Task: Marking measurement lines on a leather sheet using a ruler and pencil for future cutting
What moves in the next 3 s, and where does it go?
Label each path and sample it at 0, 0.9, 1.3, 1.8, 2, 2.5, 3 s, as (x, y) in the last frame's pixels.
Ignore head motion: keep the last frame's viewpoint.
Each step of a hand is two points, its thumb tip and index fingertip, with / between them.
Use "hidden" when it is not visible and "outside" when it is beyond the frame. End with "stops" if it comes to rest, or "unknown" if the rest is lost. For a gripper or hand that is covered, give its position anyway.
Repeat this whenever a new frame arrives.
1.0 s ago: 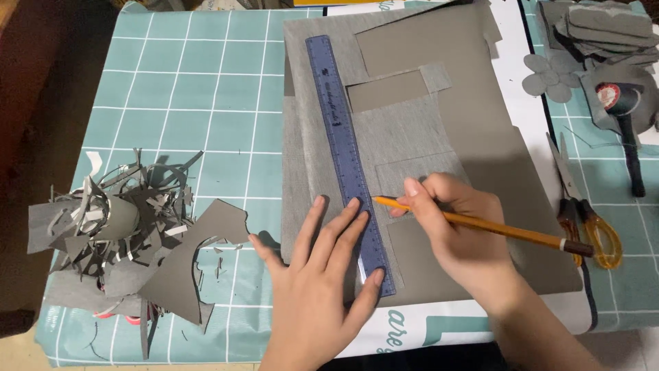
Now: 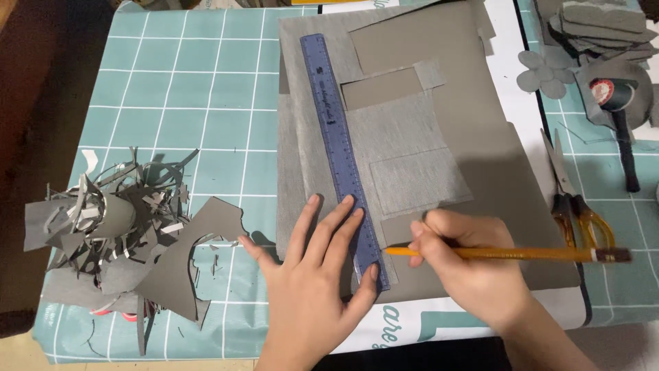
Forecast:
blue plastic ruler: (343, 158) (342, 159) (342, 159) (311, 177) (314, 192) (353, 207) (394, 198)
orange pencil: (505, 254) (476, 213) (474, 213) (537, 230) (522, 267) (478, 293) (546, 251)
left hand: (374, 266)/(363, 212) (372, 269)/(361, 216) (373, 269)/(362, 216) (351, 269)/(342, 224) (358, 273)/(357, 231) (400, 300)/(411, 261) (389, 283)/(389, 235)
right hand: (415, 226)/(444, 260) (400, 180)/(415, 219) (399, 178)/(414, 217) (491, 172)/(446, 192) (471, 218)/(436, 226) (424, 281)/(455, 267) (494, 244)/(511, 225)

